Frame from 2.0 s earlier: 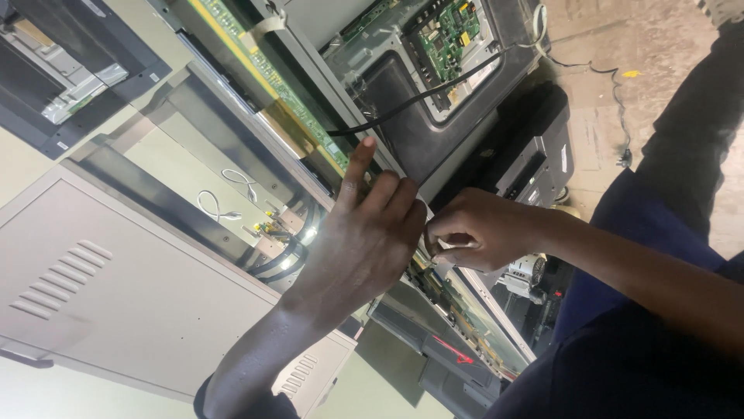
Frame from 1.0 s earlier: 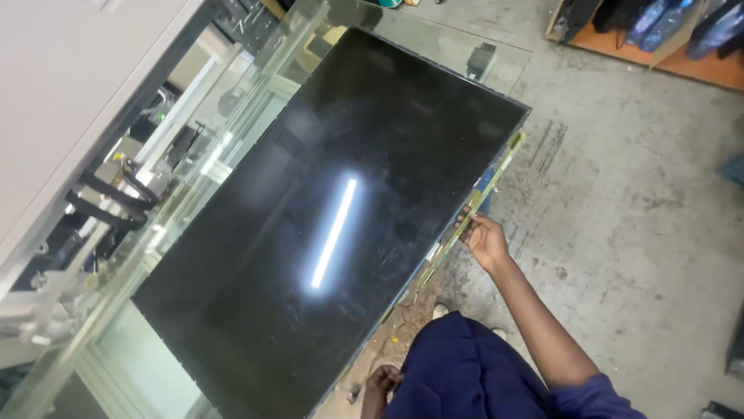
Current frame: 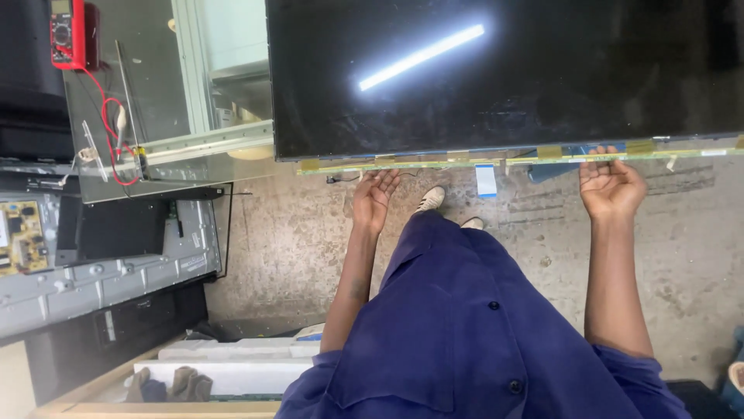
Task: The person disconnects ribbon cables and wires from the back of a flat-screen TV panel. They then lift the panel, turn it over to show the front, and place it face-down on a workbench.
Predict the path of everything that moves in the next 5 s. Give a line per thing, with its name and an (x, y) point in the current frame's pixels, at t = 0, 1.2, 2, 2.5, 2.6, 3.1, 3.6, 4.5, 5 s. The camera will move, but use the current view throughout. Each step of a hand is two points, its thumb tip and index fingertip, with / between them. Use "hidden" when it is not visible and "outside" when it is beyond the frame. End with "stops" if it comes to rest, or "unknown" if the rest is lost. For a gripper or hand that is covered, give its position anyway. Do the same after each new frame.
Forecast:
black flat-screen TV panel: (511, 64) (506, 43) (503, 46) (504, 44) (500, 44) (485, 43) (472, 37) (456, 17) (449, 14)
left hand: (379, 178)/(376, 177) (387, 175)/(385, 170) (386, 172)/(384, 168) (388, 174)/(384, 170) (388, 174)/(384, 171) (385, 174)/(383, 173) (378, 168)/(376, 175) (374, 165)/(371, 162) (370, 156)/(369, 159)
right hand: (616, 163)/(612, 148) (533, 135)/(537, 138) (527, 138)/(532, 139) (523, 146)/(514, 146) (521, 145)/(510, 147) (514, 149)/(509, 151) (524, 144)/(508, 152) (533, 137)/(511, 143) (538, 131)/(516, 136)

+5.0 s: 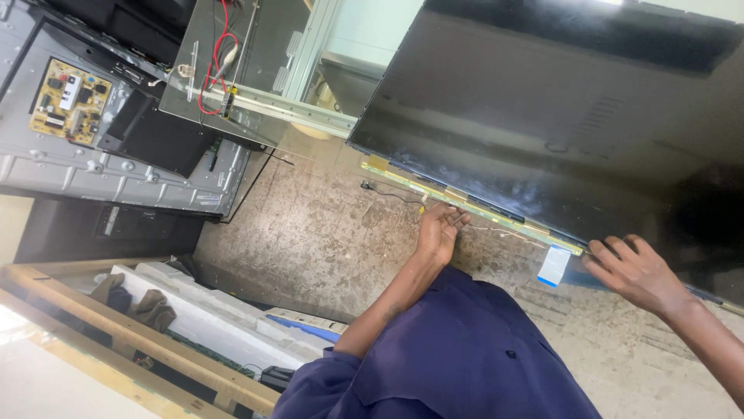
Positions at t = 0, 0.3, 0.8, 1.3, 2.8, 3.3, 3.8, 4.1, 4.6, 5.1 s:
black flat-screen TV panel: (587, 128) (589, 119) (585, 120) (623, 130) (597, 128) (619, 136) (655, 155) (545, 121) (450, 107) (452, 98)
left hand: (451, 209)/(450, 212) (455, 208)/(450, 212) (456, 207)/(442, 215) (458, 209)/(451, 215) (452, 203)/(456, 195) (468, 205)/(464, 196) (508, 223)/(505, 220) (484, 196)/(483, 200) (467, 199)/(469, 205) (476, 199)/(478, 204)
right hand: (612, 261)/(591, 257) (617, 259)/(591, 256) (612, 258)/(592, 256) (605, 257)/(590, 260) outside outside outside (444, 151)/(440, 145) (355, 151)/(338, 129) (362, 148)/(344, 125)

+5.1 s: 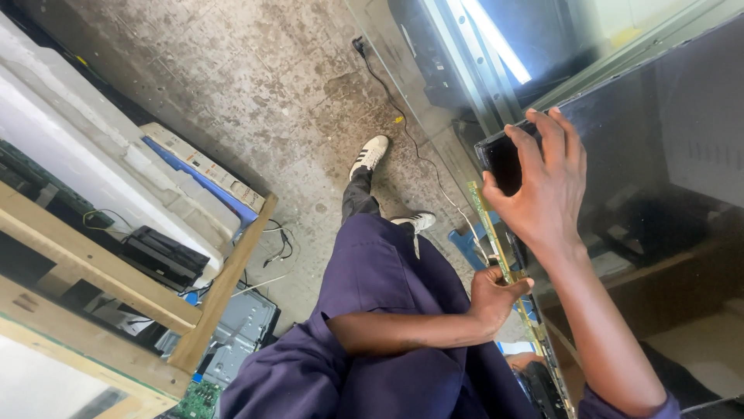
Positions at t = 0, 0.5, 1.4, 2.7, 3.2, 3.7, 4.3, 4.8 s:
black flat-screen TV panel: (657, 233) (656, 227) (668, 234) (693, 295) (680, 341) (663, 356) (690, 364) (706, 375)
left hand: (524, 281)/(520, 285) (523, 283)/(520, 286) (525, 285)/(521, 285) (571, 315)/(564, 310) (564, 314)/(565, 314) (567, 313)/(560, 306) (568, 312)/(561, 305) (586, 334)/(577, 327)
right hand: (490, 173)/(508, 131) (491, 175)/(504, 130) (494, 176)/(499, 134) (722, 385)/outside outside (570, 417)/(577, 409) outside outside

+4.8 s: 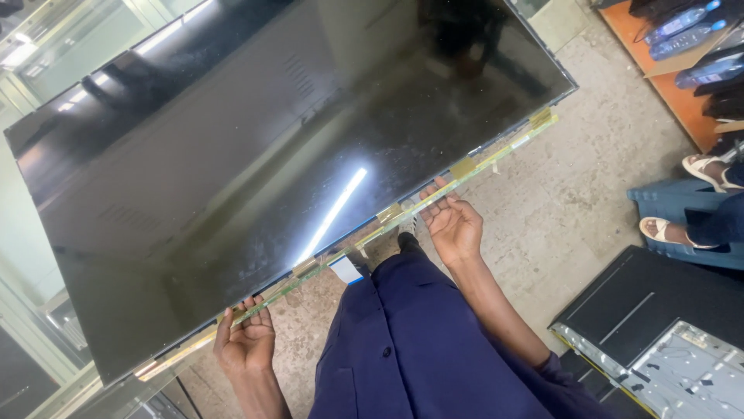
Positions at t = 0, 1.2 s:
left hand: (230, 310)/(232, 311) (214, 315)/(217, 315)
right hand: (450, 200)/(438, 180) (451, 180)/(444, 172)

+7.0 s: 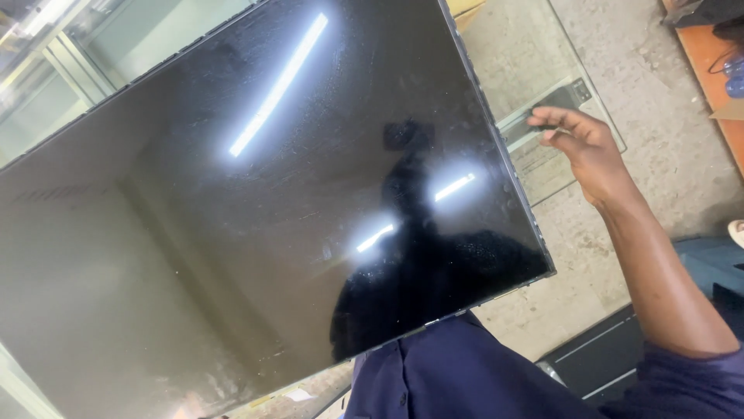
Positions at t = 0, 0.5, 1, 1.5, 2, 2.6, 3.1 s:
black flat-screen TV panel: hidden hidden (248, 218) (244, 247) (239, 257) (275, 256) (241, 306)
right hand: (544, 135)/(532, 113) (554, 210)/(540, 194) (559, 262)/(558, 243) (549, 299)/(564, 277) (517, 307)/(537, 286) (497, 308)/(522, 286) (512, 290)/(509, 285)

